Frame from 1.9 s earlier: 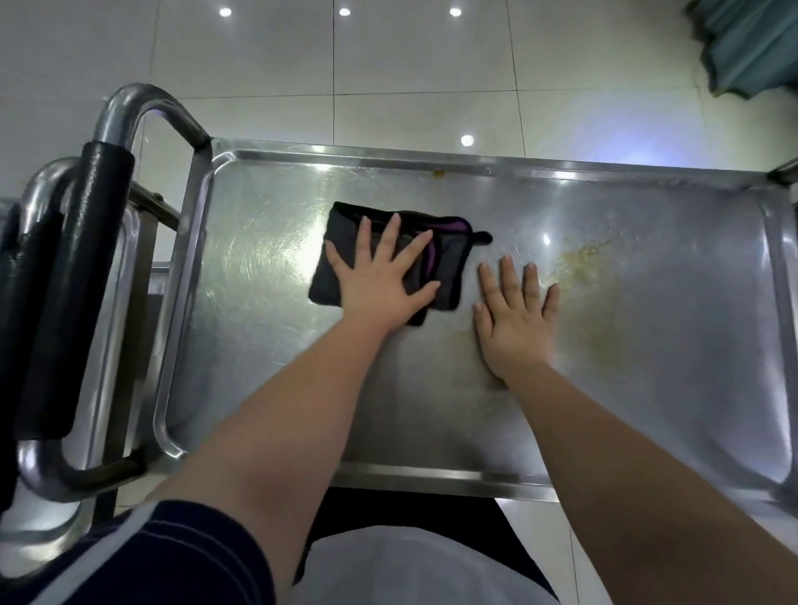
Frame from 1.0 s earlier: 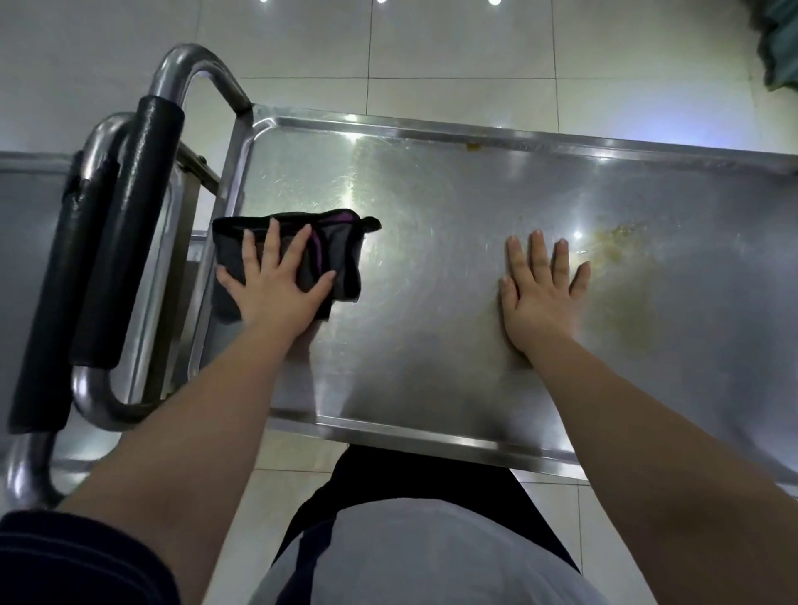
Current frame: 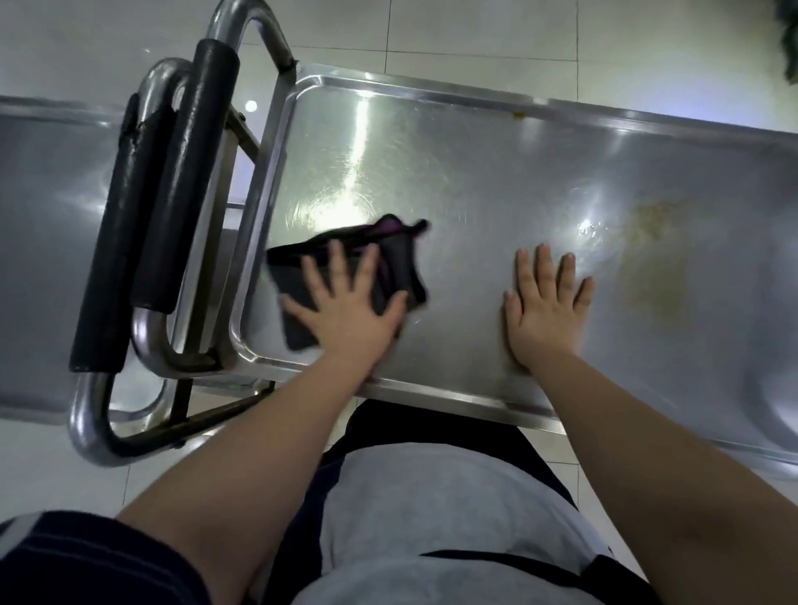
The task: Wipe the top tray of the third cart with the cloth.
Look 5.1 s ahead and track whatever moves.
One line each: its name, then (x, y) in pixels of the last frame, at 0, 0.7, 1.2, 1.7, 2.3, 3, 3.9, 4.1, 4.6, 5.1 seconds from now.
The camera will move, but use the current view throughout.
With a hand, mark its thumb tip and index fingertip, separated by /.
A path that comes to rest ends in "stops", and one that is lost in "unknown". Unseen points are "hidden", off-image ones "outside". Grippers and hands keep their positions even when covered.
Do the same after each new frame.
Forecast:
dark gray cloth with purple trim: (349, 282) (426, 331) (470, 340) (627, 369) (507, 332) (499, 272) (653, 223) (673, 209) (542, 132) (515, 153)
left hand: (405, 294)/(373, 245) (471, 383)/(467, 319) (423, 208)/(430, 171) (435, 203)/(438, 169) (456, 178)/(454, 143) (451, 175)/(450, 139) (451, 178)/(445, 139) (453, 179)/(445, 138) (448, 177)/(433, 132) (439, 176)/(431, 137)
right hand: (514, 291)/(529, 253) (521, 286)/(531, 250) (423, 315)/(450, 274) (567, 341)/(596, 301) (460, 319)/(495, 280) (443, 270)/(471, 229) (612, 211)/(648, 182) (606, 176)/(648, 160) (492, 122)/(505, 83) (461, 150)/(475, 113)

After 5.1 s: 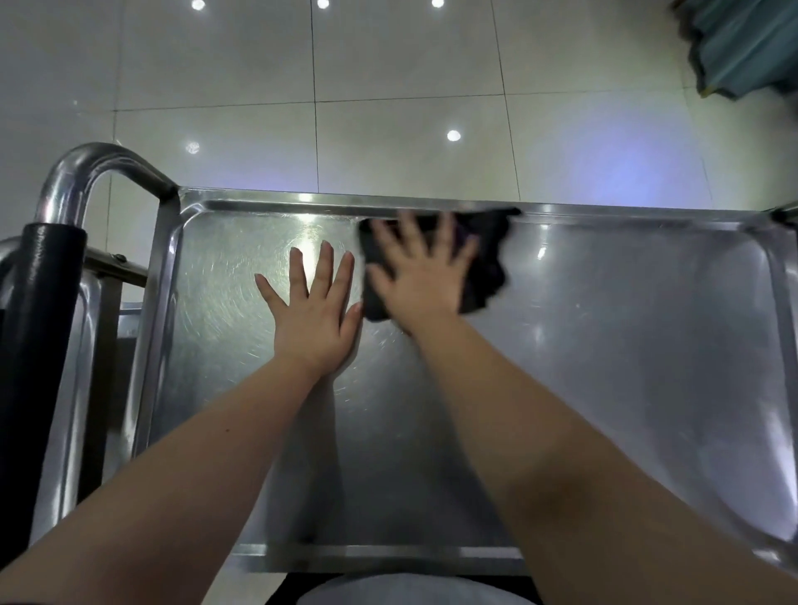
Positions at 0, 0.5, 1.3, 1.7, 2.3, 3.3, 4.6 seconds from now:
dark gray cloth with purple trim: (433, 263) (640, 273) (473, 487) (500, 263) (543, 495) (616, 442) (642, 487)
left hand: (354, 300)/(341, 256) (364, 292)/(352, 248) (357, 297)/(344, 253) (382, 322)/(387, 276) (482, 312)/(486, 268) (498, 292)/(498, 254) (575, 342)/(569, 298)
right hand: (374, 268)/(384, 224) (591, 237)/(626, 218) (412, 512)/(410, 456) (440, 255)/(458, 213) (478, 509)/(485, 451) (554, 446)/(553, 397) (605, 498)/(619, 447)

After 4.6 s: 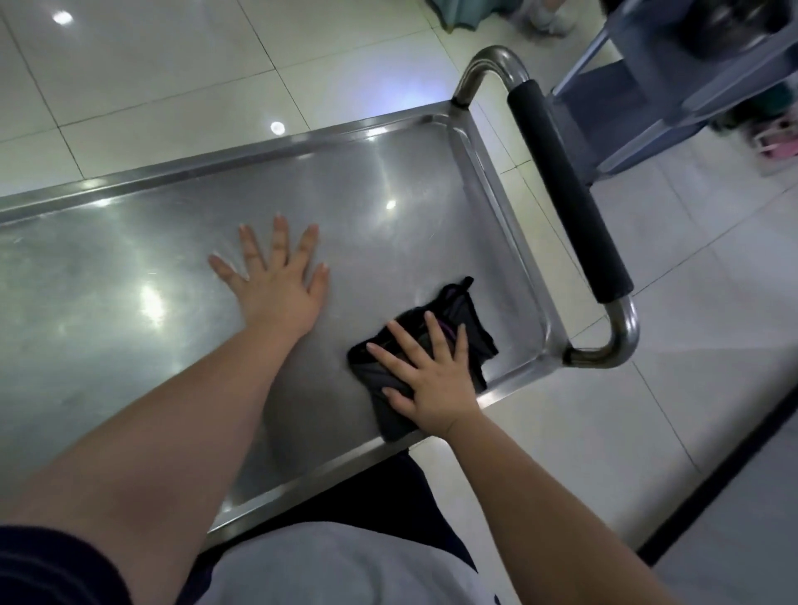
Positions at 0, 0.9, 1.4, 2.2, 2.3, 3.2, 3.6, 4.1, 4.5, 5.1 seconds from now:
dark gray cloth with purple trim: (421, 359) (391, 187) (505, 304) (500, 311) (480, 229) (448, 160) (417, 215) (443, 285) (334, 369) (355, 366)
left hand: (322, 263)/(305, 226) (318, 250)/(302, 215) (322, 252)/(306, 219) (320, 243)/(303, 209) (321, 243)/(303, 207) (280, 291)/(240, 248) (278, 291)/(239, 252) (274, 288)/(235, 248) (271, 287)/(232, 247) (267, 278)/(230, 240)
right hand: (400, 383)/(392, 336) (342, 203)/(337, 163) (452, 305)/(445, 266) (454, 315)/(443, 279) (435, 236)/(429, 203) (383, 167)/(394, 132) (392, 236)/(389, 198) (411, 311)/(405, 272) (292, 425)/(279, 378) (311, 413)/(307, 364)

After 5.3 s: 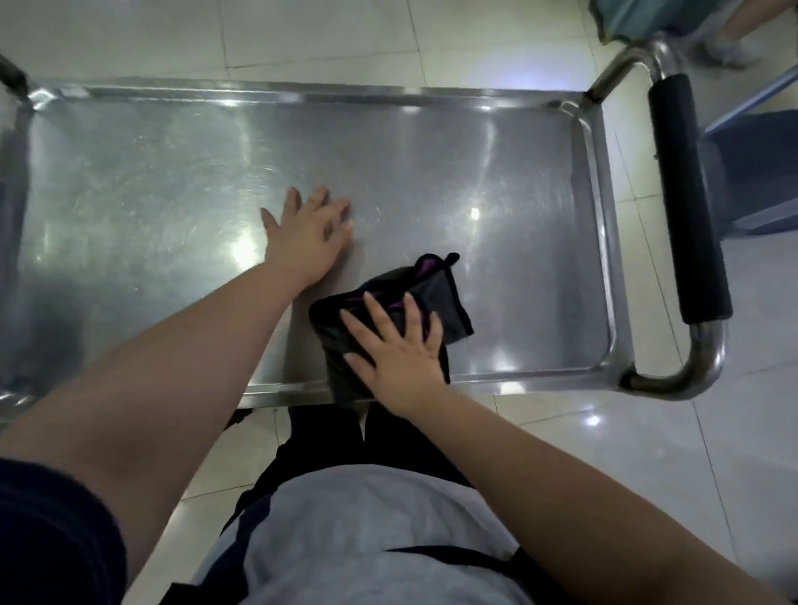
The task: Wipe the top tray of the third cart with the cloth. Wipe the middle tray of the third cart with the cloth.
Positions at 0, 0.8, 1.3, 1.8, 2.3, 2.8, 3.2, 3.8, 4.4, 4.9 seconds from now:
dark gray cloth with purple trim: (389, 327) (389, 332) (394, 334) (397, 325) (387, 338) (251, 517) (261, 553) (333, 411) (345, 356) (344, 361)
left hand: (352, 226)/(346, 202) (357, 347)/(344, 316) (364, 333)/(351, 296) (370, 305)/(354, 274) (345, 323)/(343, 302) (191, 519)/(189, 495) (208, 556)/(213, 536) (303, 402)/(303, 390) (256, 303)/(252, 292) (237, 320)/(232, 297)
right hand: (348, 356)/(347, 309) (403, 314)/(414, 296) (435, 289)/(440, 284) (393, 302)/(380, 257) (409, 310)/(400, 292) (314, 511)/(299, 482) (308, 545)/(300, 522) (367, 402)/(358, 389) (314, 368)/(313, 335) (316, 371)/(316, 340)

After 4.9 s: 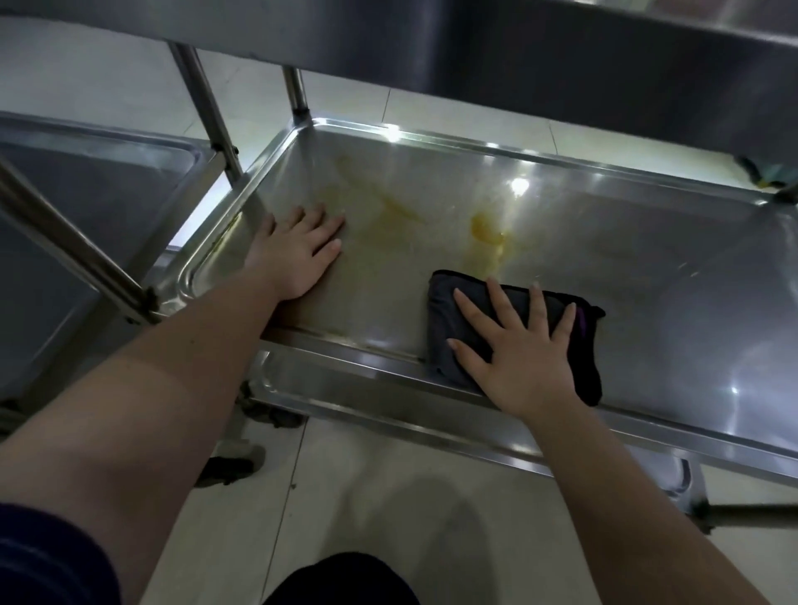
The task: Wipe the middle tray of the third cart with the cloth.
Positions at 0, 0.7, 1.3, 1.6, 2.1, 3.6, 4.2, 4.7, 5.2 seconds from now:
dark gray cloth with purple trim: (514, 337) (419, 269) (418, 348) (422, 246) (442, 244) (261, 327) (263, 259) (242, 277) (222, 307)
left hand: (334, 241)/(338, 213) (314, 270)/(315, 238) (313, 256)/(318, 227) (314, 257)/(319, 226) (346, 243)/(353, 216) (324, 329)/(310, 267) (318, 257)/(299, 209) (293, 285)/(277, 230) (282, 310)/(263, 249)
right hand: (453, 340)/(462, 288) (354, 270)/(365, 231) (353, 355)/(361, 297) (367, 245)/(382, 210) (388, 243)/(404, 210) (438, 296)/(458, 259) (348, 263)/(360, 230) (347, 264)/(362, 230) (393, 282)/(408, 244)

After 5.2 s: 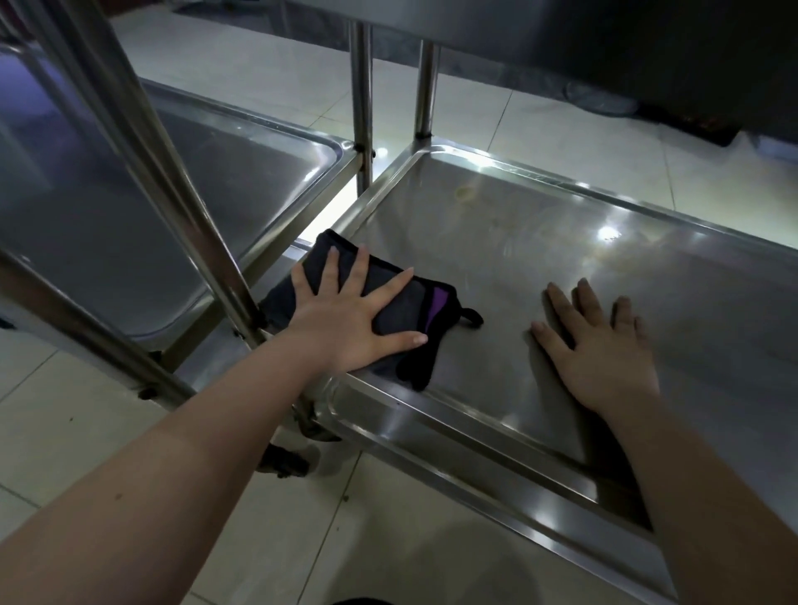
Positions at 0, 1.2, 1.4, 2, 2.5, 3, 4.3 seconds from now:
dark gray cloth with purple trim: (362, 312) (493, 263) (481, 266) (541, 280) (528, 301) (425, 293) (521, 371)
left hand: (425, 330)/(409, 261) (545, 280)/(521, 234) (516, 284)/(496, 236) (582, 303)/(554, 251) (603, 336)/(558, 275) (521, 315)/(461, 259) (598, 421)/(561, 329)
right hand: (538, 324)/(552, 284) (555, 318)/(576, 282) (620, 352)/(641, 314) (633, 360)/(652, 318) (628, 358)/(646, 319) (606, 380)/(607, 324) (653, 347)/(645, 319)

